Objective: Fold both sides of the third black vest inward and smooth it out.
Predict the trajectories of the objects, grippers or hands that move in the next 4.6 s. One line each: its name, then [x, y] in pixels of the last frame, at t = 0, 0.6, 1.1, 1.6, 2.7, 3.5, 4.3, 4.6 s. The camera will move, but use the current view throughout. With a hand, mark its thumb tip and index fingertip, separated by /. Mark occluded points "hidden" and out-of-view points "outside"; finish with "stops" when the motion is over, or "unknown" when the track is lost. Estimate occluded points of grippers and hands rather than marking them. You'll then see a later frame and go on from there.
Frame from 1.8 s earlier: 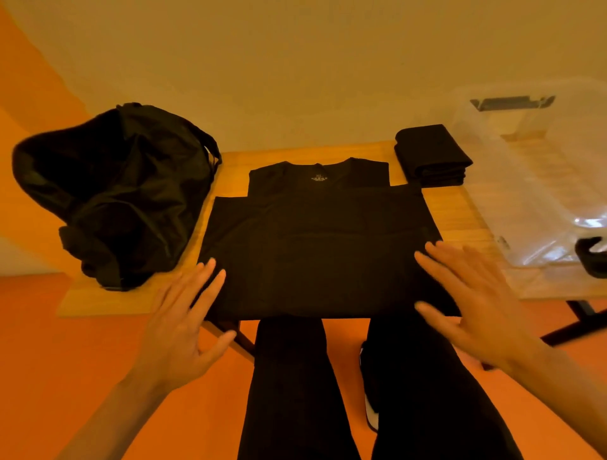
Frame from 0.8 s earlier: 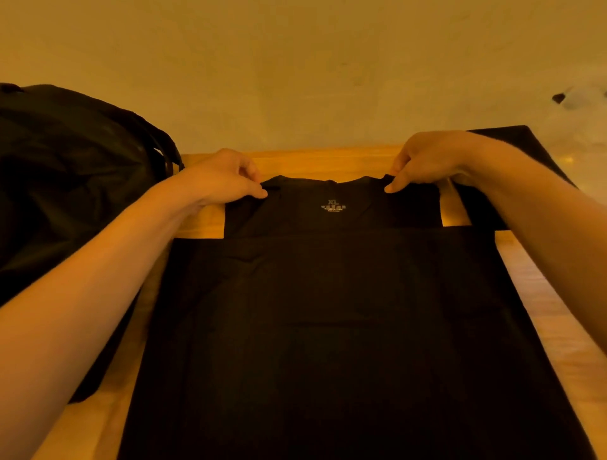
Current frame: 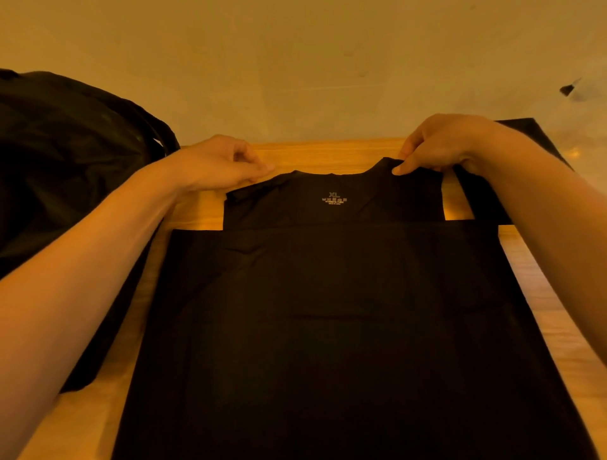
black vest: [340, 321] [341, 320] [342, 323] [342, 329] [349, 366] [345, 344] [341, 347] [346, 337]
left hand: [276, 168]/[265, 175] [273, 173]/[265, 167] [268, 164]/[260, 174] [250, 152]/[240, 163] [255, 297]/[254, 288] [298, 259]/[272, 206] [315, 255]/[297, 200] [277, 264]/[249, 209]
right hand: [392, 173]/[400, 169] [393, 172]/[400, 169] [393, 164]/[399, 164] [406, 149]/[418, 148] [437, 284]/[433, 264] [378, 246]/[385, 199] [357, 246]/[360, 192] [404, 243]/[410, 197]

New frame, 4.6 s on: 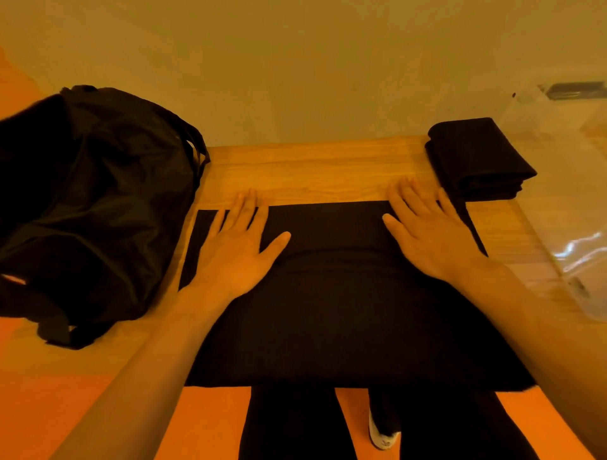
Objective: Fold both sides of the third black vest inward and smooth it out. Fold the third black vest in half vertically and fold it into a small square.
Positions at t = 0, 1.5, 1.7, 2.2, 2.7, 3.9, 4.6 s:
black vest: [341, 290] [338, 294] [338, 294] [340, 302] [342, 304] [349, 340] [341, 280]
left hand: [285, 232]/[263, 191] [278, 365]/[236, 292] [259, 372]/[234, 305] [177, 387]/[190, 354] [162, 383]/[185, 361] [161, 432]/[168, 412] [170, 248]/[168, 248]
right hand: [387, 215]/[392, 180] [415, 344]/[423, 279] [419, 378]/[426, 293] [504, 379]/[492, 355] [520, 382]/[501, 352] [587, 401]/[555, 365] [529, 231]/[513, 219]

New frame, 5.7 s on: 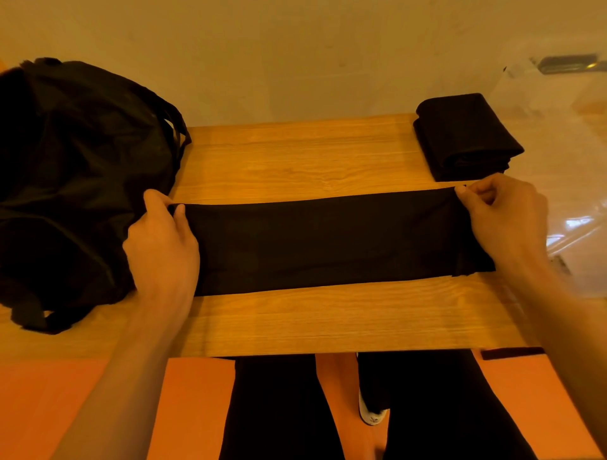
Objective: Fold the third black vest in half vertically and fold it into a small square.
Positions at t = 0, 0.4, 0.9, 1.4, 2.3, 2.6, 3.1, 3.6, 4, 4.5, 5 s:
black vest: [327, 241] [333, 242] [330, 243] [317, 244] [314, 250] [323, 250] [328, 249] [325, 249] [321, 249] [319, 249] [335, 245]
left hand: [178, 204]/[171, 209] [226, 213]/[203, 188] [250, 247]/[217, 207] [273, 251]/[238, 205] [428, 284]/[429, 260] [424, 272]/[426, 271] [428, 272]/[426, 272] [435, 282]/[433, 273] [424, 280]/[403, 225] [266, 265]/[238, 221] [233, 338]/[180, 284]
right hand: [461, 181]/[464, 192] [453, 186]/[456, 179] [442, 225]/[443, 190] [362, 227]/[376, 186] [454, 281]/[481, 281] [474, 282]/[480, 285] [507, 273]/[501, 269] [508, 271]/[506, 265] [486, 270]/[510, 231] [320, 248]/[335, 200] [406, 240]/[420, 199]

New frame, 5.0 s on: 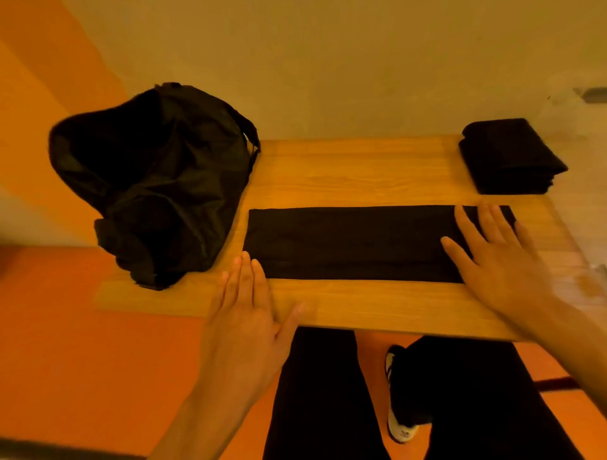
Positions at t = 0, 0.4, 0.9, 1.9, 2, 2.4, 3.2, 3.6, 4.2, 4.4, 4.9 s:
black vest: [381, 243] [378, 243] [381, 240] [405, 237] [406, 235] [398, 240] [397, 222] [407, 222] [406, 228] [407, 229] [410, 237]
left hand: [301, 300]/[255, 259] [361, 250]/[341, 214] [308, 243]/[286, 205] [379, 180]/[366, 152] [379, 166]/[360, 141] [381, 182]/[359, 152] [424, 173]/[417, 142] [413, 225]/[407, 183] [363, 325]/[379, 304] [356, 321]/[375, 308] [360, 325]/[376, 317]
right hand: [450, 238]/[462, 206] [376, 237]/[383, 202] [449, 241]/[466, 208] [424, 276]/[452, 238] [440, 252]/[455, 204] [408, 286]/[395, 235] [370, 290]/[368, 238] [421, 327]/[412, 257] [450, 336]/[437, 306] [454, 336]/[440, 308] [467, 349]/[452, 321]

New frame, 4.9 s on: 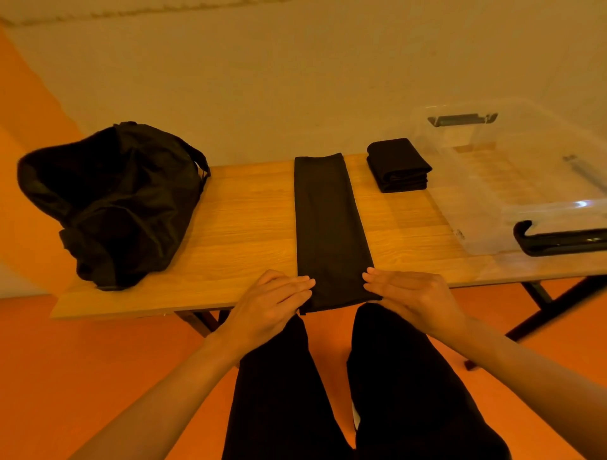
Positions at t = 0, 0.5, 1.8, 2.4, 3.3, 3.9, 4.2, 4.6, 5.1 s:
black vest: [329, 226] [330, 229] [325, 210] [325, 208] [323, 208] [328, 223] [331, 230] [330, 229] [328, 219]
left hand: [297, 299]/[309, 290] [297, 309]/[314, 292] [295, 208]/[295, 216] [299, 202]/[295, 207] [321, 226]/[303, 201] [297, 164]/[290, 156] [305, 165]/[298, 159] [305, 165]/[302, 158] [303, 173]/[297, 163]
right hand: [375, 301]/[365, 283] [373, 305]/[362, 285] [347, 206]/[349, 211] [346, 200]/[353, 210] [331, 217]/[337, 195] [329, 155]/[341, 149] [326, 163]/[342, 159] [326, 159]/[337, 159] [335, 171]/[336, 166]

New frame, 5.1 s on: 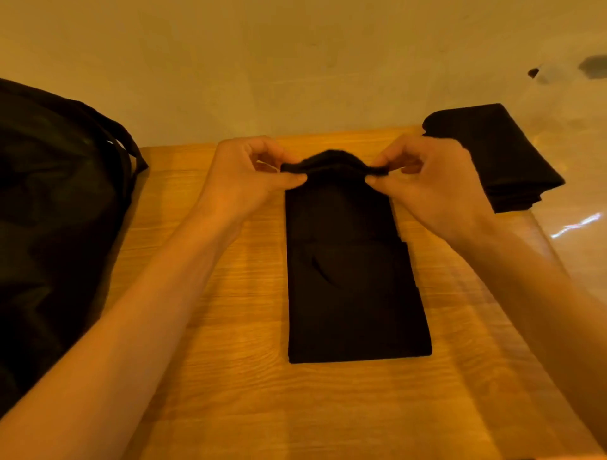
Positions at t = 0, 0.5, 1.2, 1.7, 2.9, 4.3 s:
black vest: [349, 258] [352, 271] [352, 271] [352, 270] [355, 288] [354, 280]
left hand: [307, 177]/[297, 160] [301, 235]/[306, 219] [277, 232]/[309, 226] [329, 217]/[318, 174] [302, 323]/[296, 342] [295, 251]/[300, 240]
right hand: [368, 176]/[371, 167] [394, 227]/[381, 213] [411, 236]/[389, 230] [356, 205]/[365, 168] [412, 326]/[426, 347] [403, 241]/[399, 234]

